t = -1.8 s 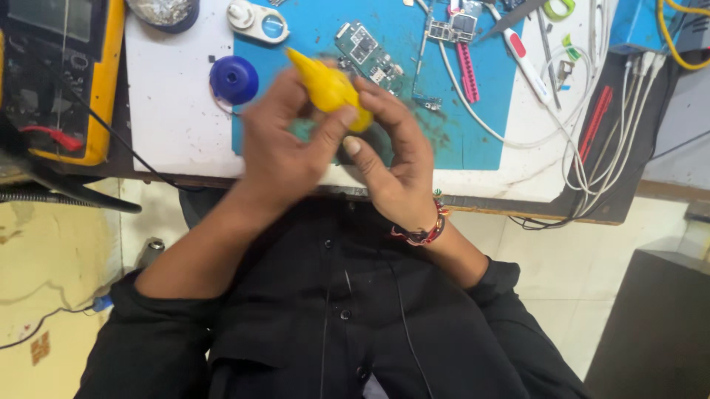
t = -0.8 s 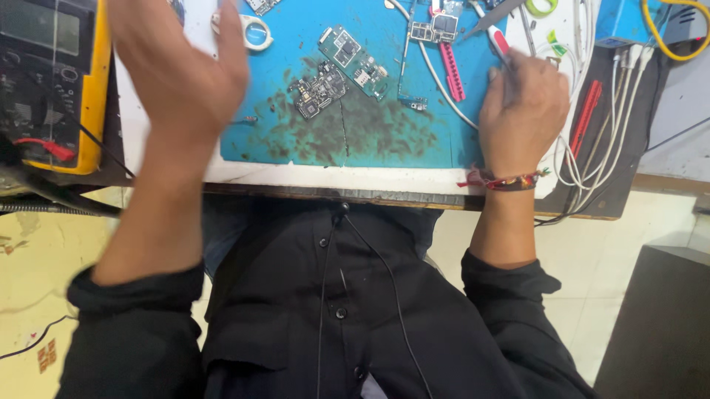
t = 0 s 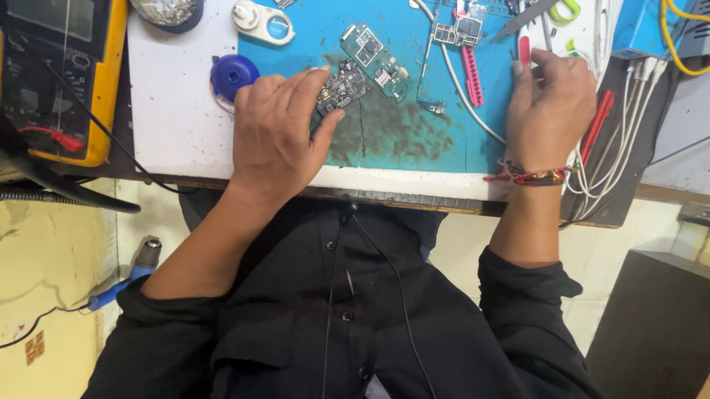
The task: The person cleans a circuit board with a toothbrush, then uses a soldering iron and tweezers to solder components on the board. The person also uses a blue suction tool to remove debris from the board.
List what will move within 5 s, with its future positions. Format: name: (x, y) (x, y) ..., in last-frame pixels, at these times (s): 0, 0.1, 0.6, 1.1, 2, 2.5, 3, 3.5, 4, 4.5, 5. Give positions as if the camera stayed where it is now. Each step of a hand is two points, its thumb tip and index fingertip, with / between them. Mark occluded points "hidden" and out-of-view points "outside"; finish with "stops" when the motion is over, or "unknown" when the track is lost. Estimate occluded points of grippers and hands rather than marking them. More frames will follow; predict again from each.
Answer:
white and red toothbrush: (524, 48) (524, 47) (537, 44) (491, 79) (367, 112) (375, 103) (377, 104) (396, 95) (394, 87) (378, 90) (374, 98)
dark circuit board: (341, 89) (341, 88) (341, 88) (343, 86) (339, 79) (335, 77) (332, 76) (331, 75) stops
left hand: (339, 116)/(323, 71) (338, 116)/(325, 71) (336, 118)/(322, 73) (336, 115)/(323, 71) (337, 109)/(317, 57) (337, 109)/(312, 44) (334, 105)/(311, 45) stops
right hand: (520, 69)/(533, 61) (520, 70)/(535, 62) (544, 62)/(545, 62) (483, 94)/(484, 77) (386, 129)/(367, 100) (398, 117)/(379, 90) (406, 122)/(383, 95) (401, 109)/(380, 82) (408, 112)/(393, 90) (400, 109)/(378, 79) (402, 117)/(378, 82)

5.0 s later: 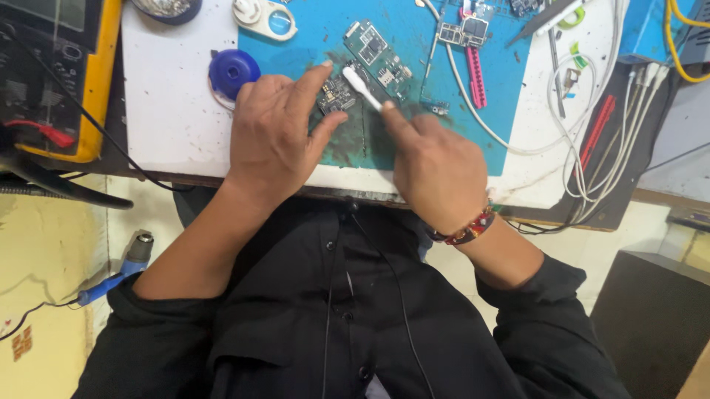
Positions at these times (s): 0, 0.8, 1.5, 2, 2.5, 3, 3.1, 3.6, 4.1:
white and red toothbrush: (383, 110) (384, 93) (397, 120) (374, 110) (368, 123) (375, 139) (358, 118) (502, 79) (502, 60)
left hand: (343, 119)/(326, 66) (344, 123)/(326, 69) (344, 119)/(326, 65) (342, 121)/(326, 65) (302, 120)/(321, 70) (295, 118)/(316, 67) (297, 117)/(315, 65) (328, 132)/(326, 75) (347, 124)/(327, 67)
right hand: (415, 135)/(392, 100) (417, 138)/(395, 103) (410, 135)/(390, 105) (400, 146)/(377, 106) (395, 167)/(372, 126) (386, 164)/(365, 126) (382, 160)/(361, 119) (506, 103)/(509, 78) (435, 107)/(446, 86)

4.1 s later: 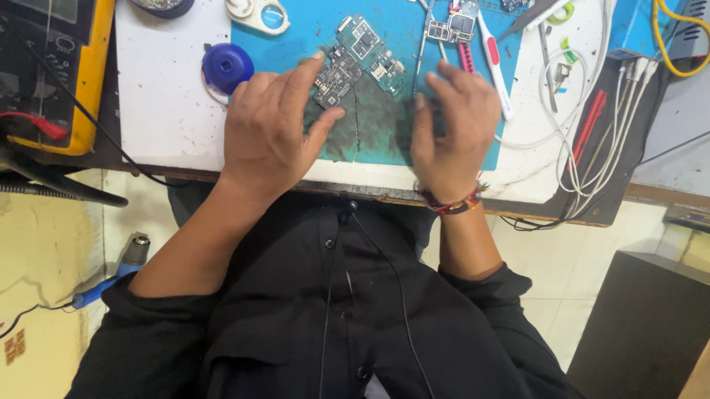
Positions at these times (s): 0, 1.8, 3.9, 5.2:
grey soldering iron: hidden hidden (337, 75) (391, 153)
right hand: (424, 98)/(434, 77) (416, 108)/(423, 99) (276, 18)/(272, 5) (367, 137)/(376, 131)

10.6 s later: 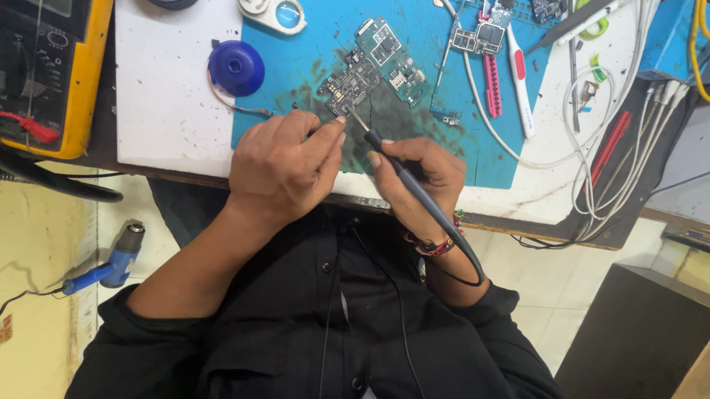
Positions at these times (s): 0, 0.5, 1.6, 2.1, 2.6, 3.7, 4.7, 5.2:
dark circuit board: (349, 83) (349, 83) (349, 83) (349, 83) (349, 83) (360, 114) (363, 106) (363, 105)
grey soldering iron: (402, 172) (398, 174) (403, 174) (402, 177) (416, 179) (431, 175) (406, 167) (402, 167)
left hand: (338, 142)/(340, 123) (338, 142)/(339, 122) (338, 144)/(339, 125) (339, 143)/(340, 124) (338, 140)/(328, 116) (324, 144)/(333, 104) (324, 144)/(328, 114) (326, 141)/(330, 112)
right hand: (375, 156)/(386, 148) (375, 159)/(385, 149) (377, 158)/(386, 152) (379, 159)/(388, 151) (395, 157)/(406, 151) (406, 152)/(417, 144) (373, 148)/(381, 141) (371, 149)/(378, 140)

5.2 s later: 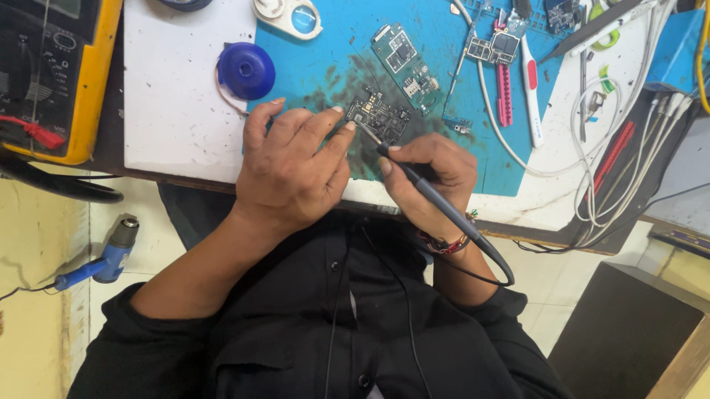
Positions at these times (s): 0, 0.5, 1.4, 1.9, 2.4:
grey soldering iron: (417, 180) (418, 182) (420, 184) (422, 182) (444, 181)
left hand: (342, 153)/(347, 124) (343, 154)/(349, 126) (343, 154)/(348, 125) (342, 153)/(347, 127) (367, 151)/(385, 89)
right hand: (386, 161)/(395, 152) (387, 160)/(396, 154) (392, 162)/(399, 157) (391, 162)/(399, 157) (423, 155)/(434, 148)

